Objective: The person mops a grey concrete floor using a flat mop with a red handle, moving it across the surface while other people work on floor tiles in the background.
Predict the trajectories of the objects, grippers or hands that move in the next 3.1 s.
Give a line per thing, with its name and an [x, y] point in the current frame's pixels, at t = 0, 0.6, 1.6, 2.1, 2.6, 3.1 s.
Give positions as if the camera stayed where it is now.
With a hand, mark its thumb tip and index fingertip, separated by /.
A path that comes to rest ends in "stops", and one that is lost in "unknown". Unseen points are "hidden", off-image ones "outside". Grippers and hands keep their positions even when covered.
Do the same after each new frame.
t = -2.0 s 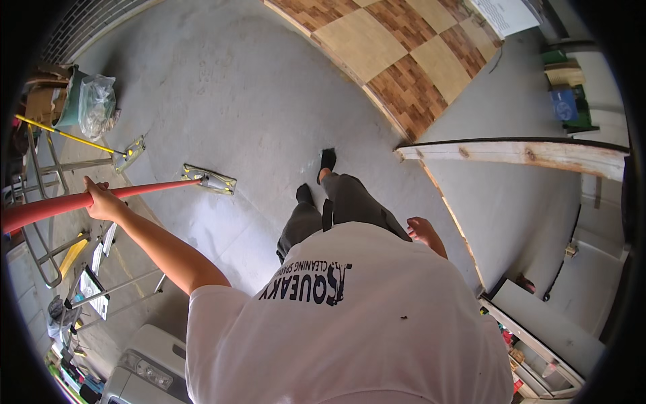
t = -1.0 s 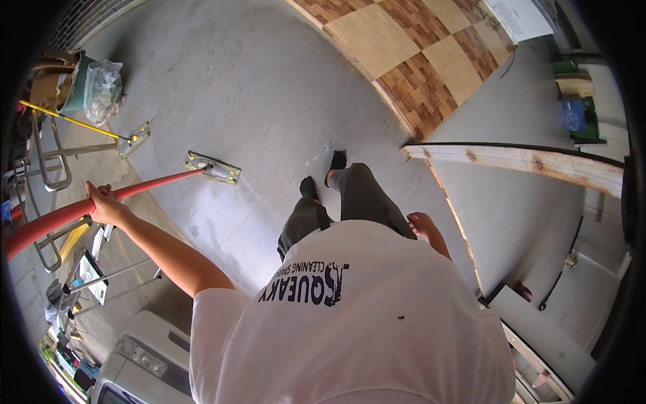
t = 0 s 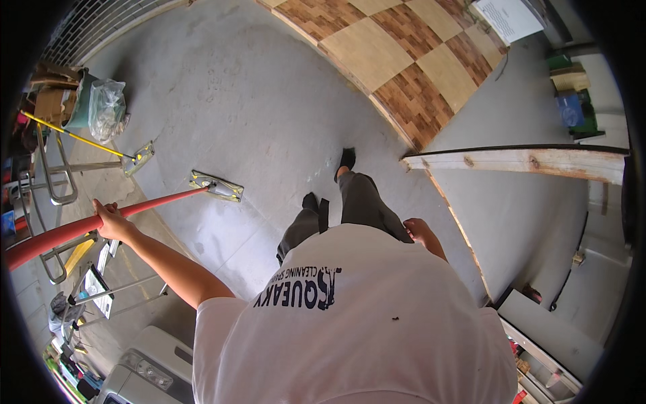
flat mop with red handle: [136, 208] [138, 204] [138, 211] [149, 188] [355, 167] [401, 129]
left hand: [94, 199]/[105, 205] [98, 194]/[109, 201] [99, 204]/[111, 214] [128, 165]/[133, 167] [456, 172]/[447, 161] [459, 167]/[457, 160]
right hand: [405, 229]/[404, 229] [407, 225]/[404, 229] [401, 220]/[401, 224] [401, 181]/[398, 172] unknown

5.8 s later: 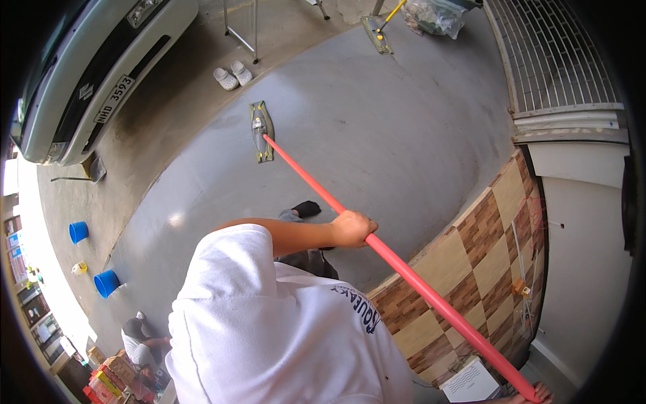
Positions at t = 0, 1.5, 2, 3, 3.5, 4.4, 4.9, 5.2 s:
flat mop with red handle: [338, 209] [464, 284] [497, 185] [428, 130] [440, 264] [536, 186] [542, 164] [548, 192]
left hand: [370, 241]/[364, 233] [450, 321]/[453, 315] [485, 218]/[485, 212] [413, 172]/[414, 165] [418, 330]/[425, 328] [502, 298]/[509, 287] [524, 217]/[525, 209] [523, 272]/[526, 260]

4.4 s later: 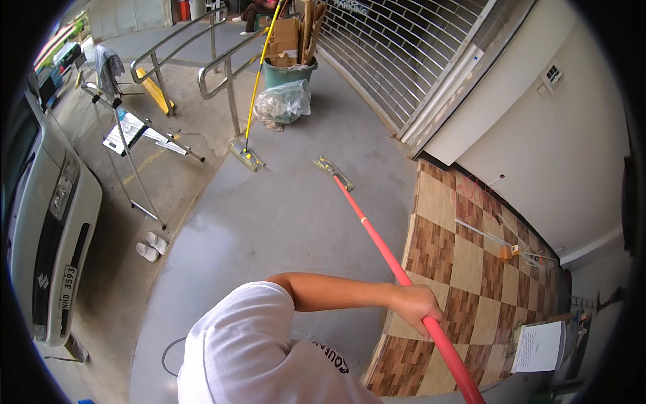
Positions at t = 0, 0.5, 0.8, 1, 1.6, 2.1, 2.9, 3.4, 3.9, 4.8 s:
flat mop with red handle: [376, 237] [386, 199] [398, 227] [393, 239] [417, 236] [438, 217] [424, 211] [428, 289] [446, 291] [395, 217]
left hand: [424, 337]/[428, 322] [418, 242]/[414, 236] [441, 294]/[437, 283] [449, 314]/[440, 302] [448, 304]/[448, 291] [449, 261]/[452, 254] [428, 238]/[429, 227] [445, 369]/[447, 359] [446, 362]/[447, 352] [415, 258]/[412, 249]
right hand: outside [485, 347]/[481, 348] outside/[517, 403] unknown

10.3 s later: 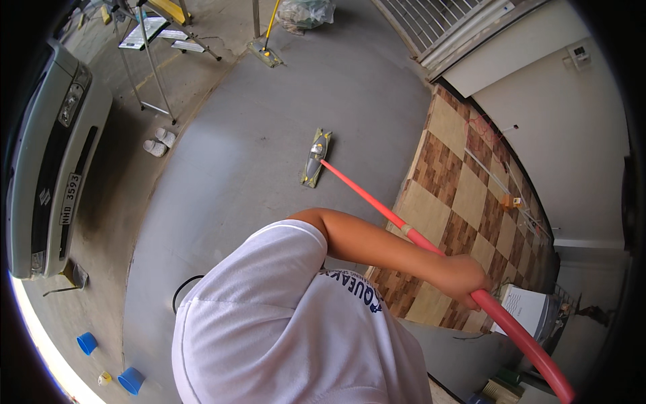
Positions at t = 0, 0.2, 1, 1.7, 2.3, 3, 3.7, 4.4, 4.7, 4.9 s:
flat mop with red handle: [406, 228] [442, 228] [221, 186] [252, 165] [193, 192] [115, 210] [124, 100] outside outside outside
left hand: [472, 309]/[475, 295] [486, 290]/[489, 280] [291, 192]/[280, 186] [353, 163]/[335, 148] [234, 172]/[232, 165] [115, 213]/[113, 212] [48, 89]/[51, 91] outside outside outside
right hand: [565, 384]/[572, 371] [550, 392]/[558, 381] unknown

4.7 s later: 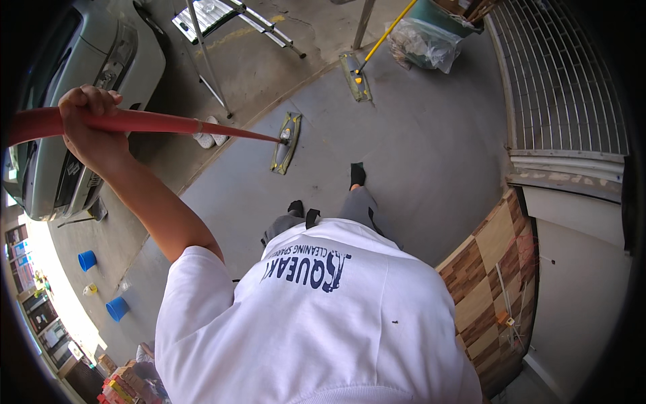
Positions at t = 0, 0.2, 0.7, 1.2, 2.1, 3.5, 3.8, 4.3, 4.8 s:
flat mop with red handle: [192, 126] [202, 103] [199, 86] [166, 116] [158, 137] [159, 149] stops
left hand: [64, 115]/[84, 98] [67, 91]/[87, 82] [64, 98]/[87, 82] [49, 169]/[67, 149] [53, 215]/[67, 191] [58, 234]/[65, 209] [57, 235]/[66, 210] [54, 228]/[64, 202] [57, 235]/[66, 209]
right hand: [410, 264]/[409, 266] [439, 218]/[436, 222] [418, 95]/[417, 98] [432, 123]/[435, 127] [411, 101]/[413, 105] [395, 93]/[397, 97] [394, 94]/[396, 98] [393, 96]/[396, 100] [389, 92]/[392, 96]

